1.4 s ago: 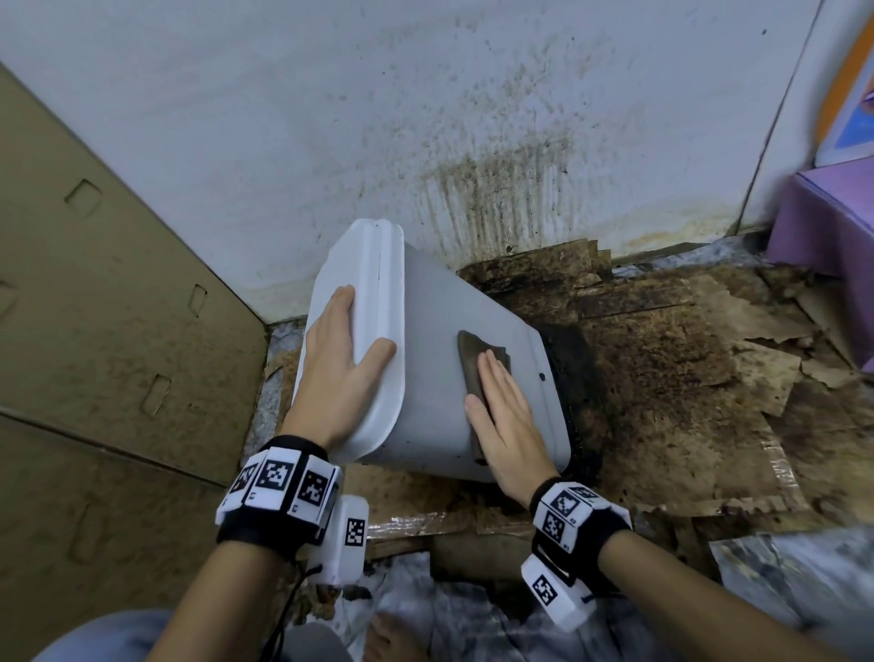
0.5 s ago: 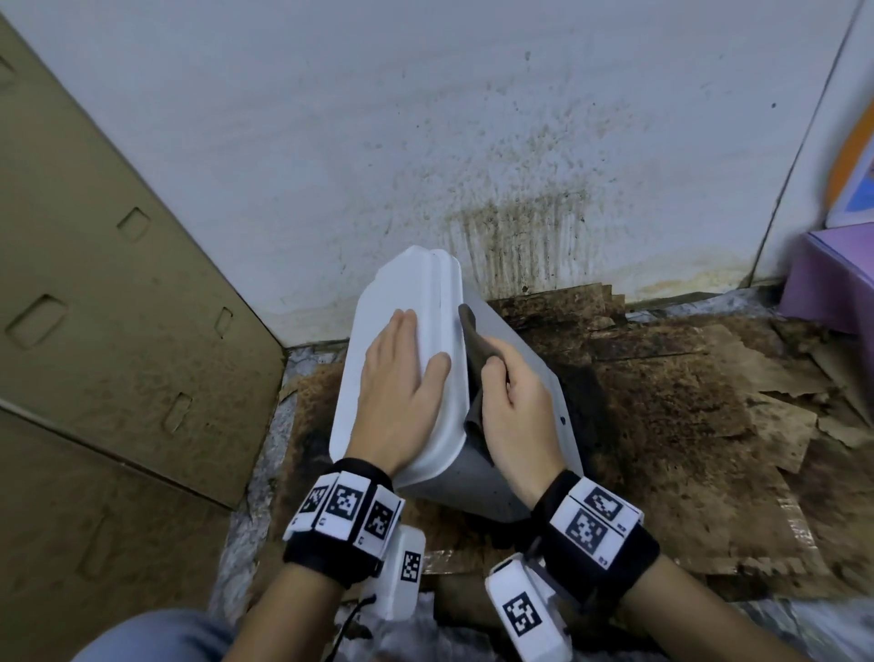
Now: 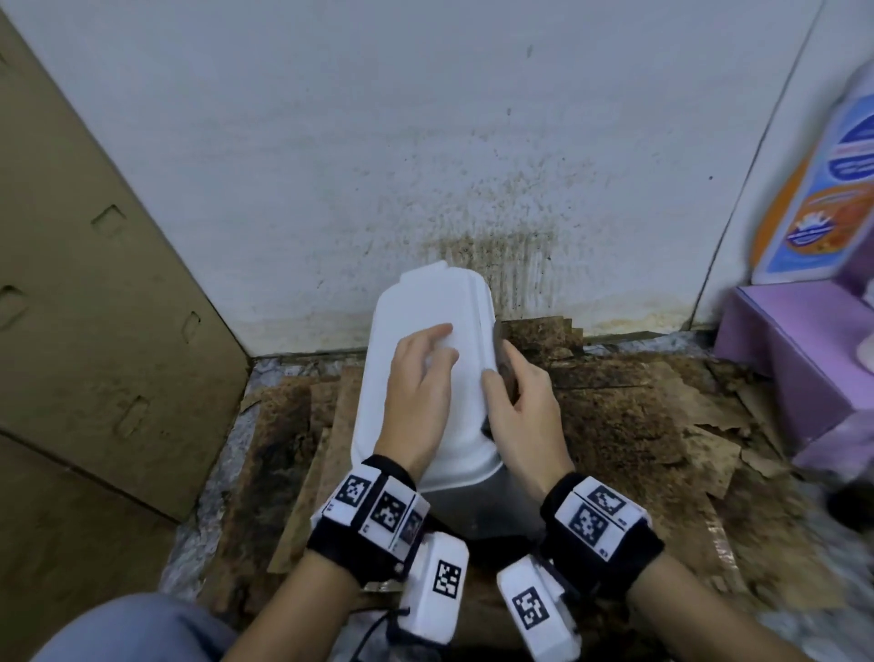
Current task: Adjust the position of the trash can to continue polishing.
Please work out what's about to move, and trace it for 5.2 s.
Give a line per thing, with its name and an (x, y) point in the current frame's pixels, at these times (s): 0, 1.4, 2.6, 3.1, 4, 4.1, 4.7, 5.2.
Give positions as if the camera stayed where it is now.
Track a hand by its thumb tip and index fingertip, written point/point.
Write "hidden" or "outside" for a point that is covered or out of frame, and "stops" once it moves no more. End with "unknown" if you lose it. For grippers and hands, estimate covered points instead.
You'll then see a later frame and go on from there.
white lidded trash can: (437, 396) (496, 405) (495, 406) (494, 408) (504, 421) (504, 422) (513, 415) (513, 408)
dark folded sandpaper sheet: (500, 371) (574, 368) (579, 319) (584, 321) (644, 334) (640, 335) (645, 330) (630, 337)
left hand: (445, 347)/(456, 323) (466, 376)/(438, 343) (445, 414)/(407, 399) (431, 412)/(428, 402) (404, 379)/(370, 368) (418, 387)/(375, 378) (418, 374)/(372, 348) (410, 338)/(383, 325)
right hand: (485, 364)/(494, 333) (522, 376)/(571, 346) (542, 307)/(581, 277) (541, 301)/(567, 281) (598, 326)/(648, 318) (605, 316)/(635, 307) (617, 327)/(639, 306) (669, 353)/(666, 338)

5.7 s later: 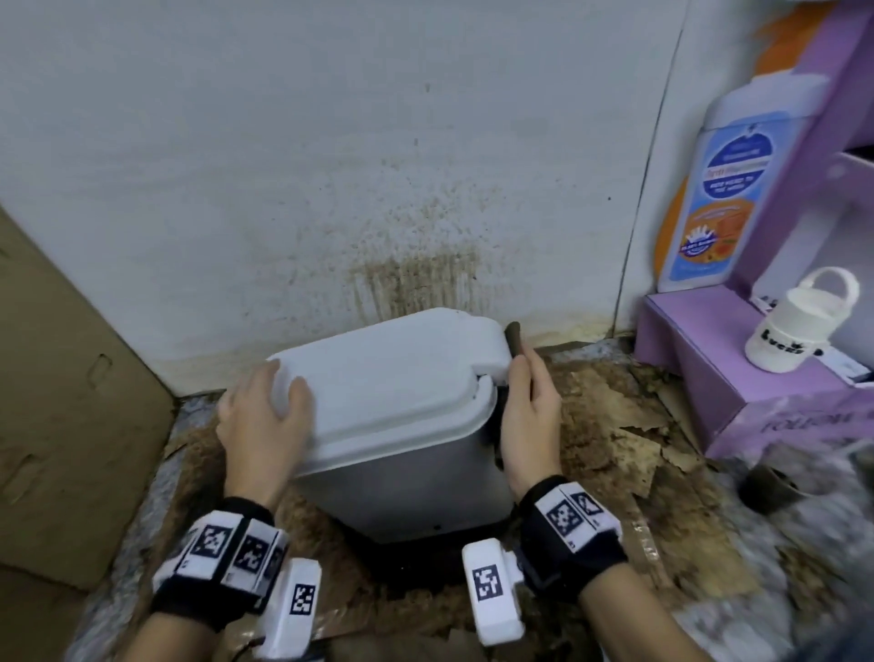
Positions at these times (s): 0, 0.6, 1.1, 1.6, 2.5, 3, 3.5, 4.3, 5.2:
white lidded trash can: (399, 426) (330, 426) (336, 421) (325, 425) (314, 427) (310, 422) (312, 428) (304, 430) (303, 432)
dark folded sandpaper sheet: (511, 362) (428, 358) (432, 352) (366, 391) (418, 416) (346, 382) (423, 418) (371, 402) (349, 393)
left hand: (300, 380)/(277, 363) (398, 326)/(397, 289) (359, 328)/(363, 294) (326, 332)/(338, 302) (304, 333)/(314, 296) (323, 341)/(321, 303) (317, 344)/(320, 306) (306, 348)/(310, 308) (309, 352)/(312, 313)
right hand: (522, 354)/(523, 334) (410, 357)/(428, 318) (431, 357)/(428, 331) (376, 392)/(370, 362) (420, 416)/(423, 384) (341, 384)/(343, 341) (424, 420)/(432, 389) (376, 408)/(382, 368) (351, 402)/(358, 358)

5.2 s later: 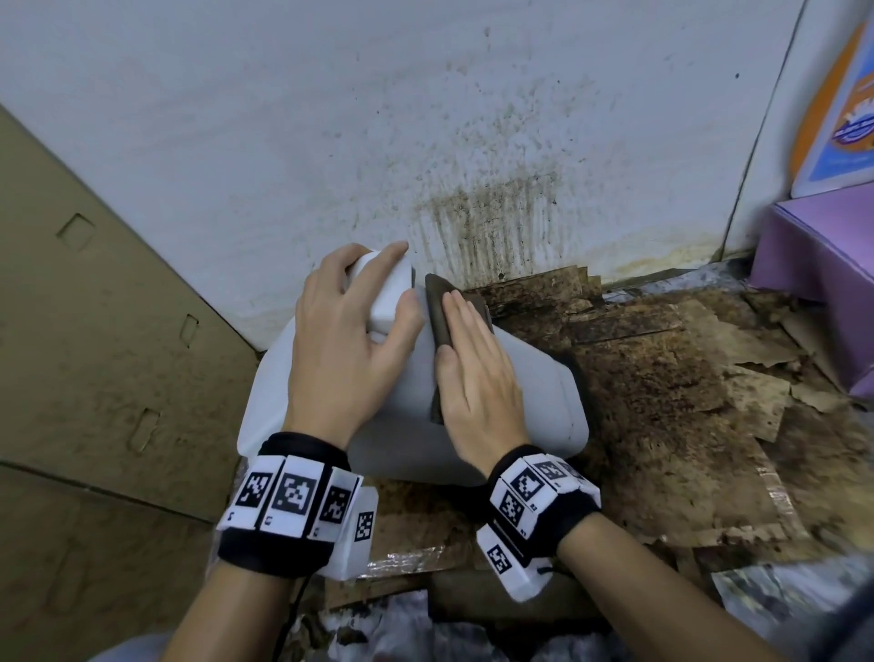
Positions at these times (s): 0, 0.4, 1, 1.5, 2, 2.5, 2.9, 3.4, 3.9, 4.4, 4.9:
white lidded trash can: (407, 382) (408, 384) (410, 379) (410, 377) (404, 384) (403, 385) (405, 381) (394, 387) (402, 387) (396, 388) (388, 388)
dark folded sandpaper sheet: (445, 338) (527, 372) (552, 382) (453, 343) (474, 349) (531, 370) (429, 333) (416, 338) (541, 379) (450, 341) (464, 353)
left hand: (407, 293)/(402, 248) (402, 291)/(399, 247) (395, 291)/(393, 246) (398, 289)/(397, 245) (387, 294)/(388, 249) (390, 301)/(389, 255) (393, 300)/(392, 254) (389, 304)/(387, 257) (393, 292)/(390, 249) (397, 296)/(392, 251) (385, 293)/(384, 250)
right hand: (450, 347)/(450, 299) (533, 378)/(534, 342) (554, 386)/(559, 358) (450, 350)/(453, 299) (486, 355)/(481, 310) (539, 361)/(521, 335) (437, 328)/(432, 279) (423, 328)/(417, 283) (550, 372)/(545, 343) (452, 342)/(449, 290) (478, 359)/(467, 312)

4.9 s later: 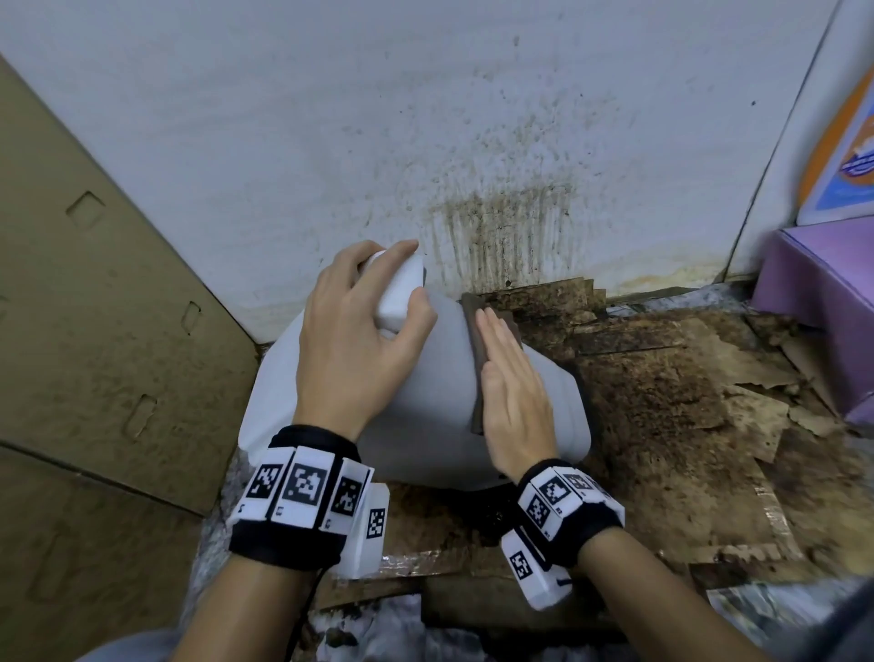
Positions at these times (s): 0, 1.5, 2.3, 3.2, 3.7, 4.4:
dark folded sandpaper sheet: (481, 355) (523, 376) (551, 399) (445, 348) (541, 390) (436, 349)
right hand: (495, 362)/(485, 315) (532, 387)/(527, 348) (555, 391)/(561, 360) (444, 336)/(443, 282) (548, 363)/(543, 342) (453, 318)/(450, 274)

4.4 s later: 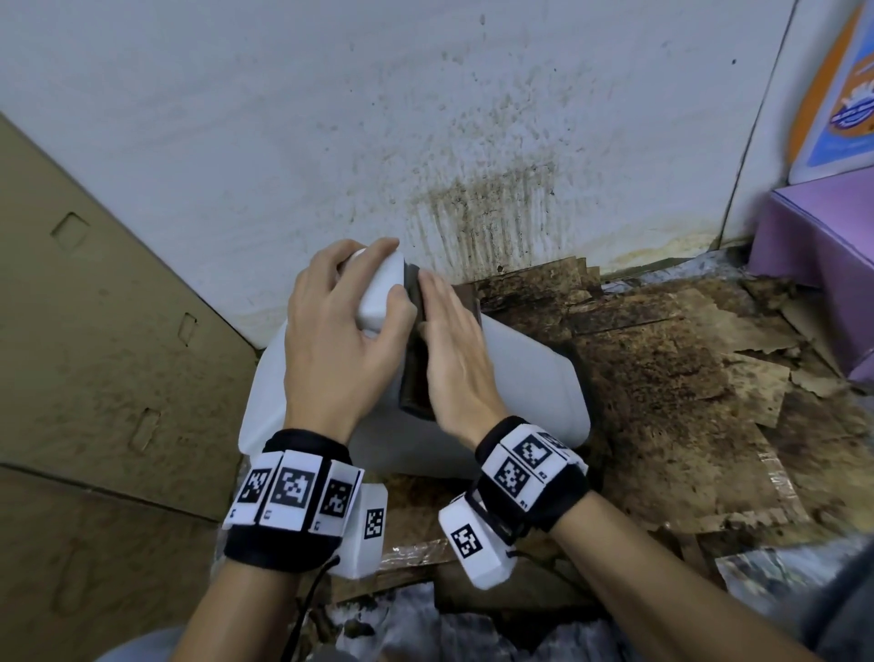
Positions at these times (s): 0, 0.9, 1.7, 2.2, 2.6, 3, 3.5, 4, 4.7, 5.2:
dark folded sandpaper sheet: (419, 341) (545, 383) (419, 347) (535, 379) (535, 381) (443, 348) (438, 349) (550, 385) (529, 364) (479, 311)
left hand: (392, 288)/(393, 244) (390, 285)/(391, 241) (386, 282)/(389, 238) (392, 281)/(393, 238) (394, 281)/(393, 236) (391, 298)/(391, 250) (374, 304)/(374, 253) (391, 296)/(388, 247) (406, 285)/(399, 236) (410, 259)/(419, 225)
right hand: (432, 309)/(429, 265) (552, 368)/(551, 338) (418, 342)/(417, 284) (546, 381)/(543, 344) (540, 375)/(539, 337) (427, 337)/(427, 283) (424, 329)/(428, 283) (549, 355)/(551, 340) (546, 322)/(528, 298) (488, 262)/(464, 237)

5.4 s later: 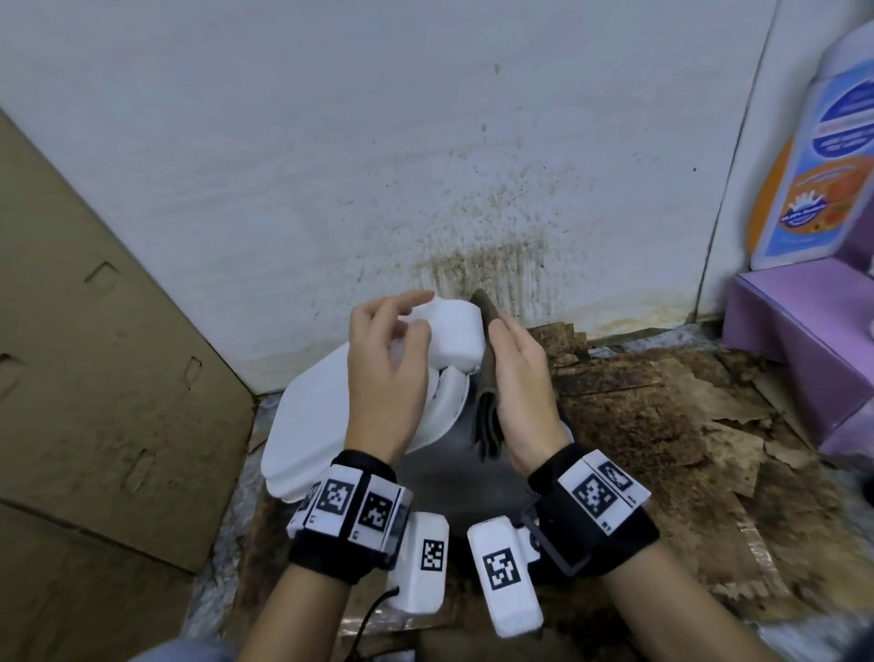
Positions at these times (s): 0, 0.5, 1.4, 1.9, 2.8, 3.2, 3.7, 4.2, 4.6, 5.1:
white lidded trash can: (407, 420) (447, 417) (512, 438) (502, 443) (508, 443) (506, 441) (515, 435) (520, 420) (496, 425) (489, 437)
dark folded sandpaper sheet: (488, 374) (550, 374) (652, 422) (652, 400) (652, 363) (629, 372) (637, 379) (619, 417) (591, 416) (591, 446)
left hand: (414, 324)/(433, 299) (381, 350)/(390, 338) (425, 383)/(367, 355) (397, 364)/(362, 342) (443, 413)/(364, 420) (488, 425)/(400, 409) (481, 417)/(411, 387) (455, 367)/(447, 335) (431, 372)/(414, 341) (423, 387)/(423, 363)
right hand: (494, 323)/(473, 302) (540, 314)/(562, 291) (613, 347)/(625, 316) (622, 404)/(654, 370) (651, 323)/(633, 306) (567, 368)/(548, 344) (570, 374)/(551, 339) (559, 399)/(586, 364) (529, 419)/(583, 374) (589, 433)/(591, 403)

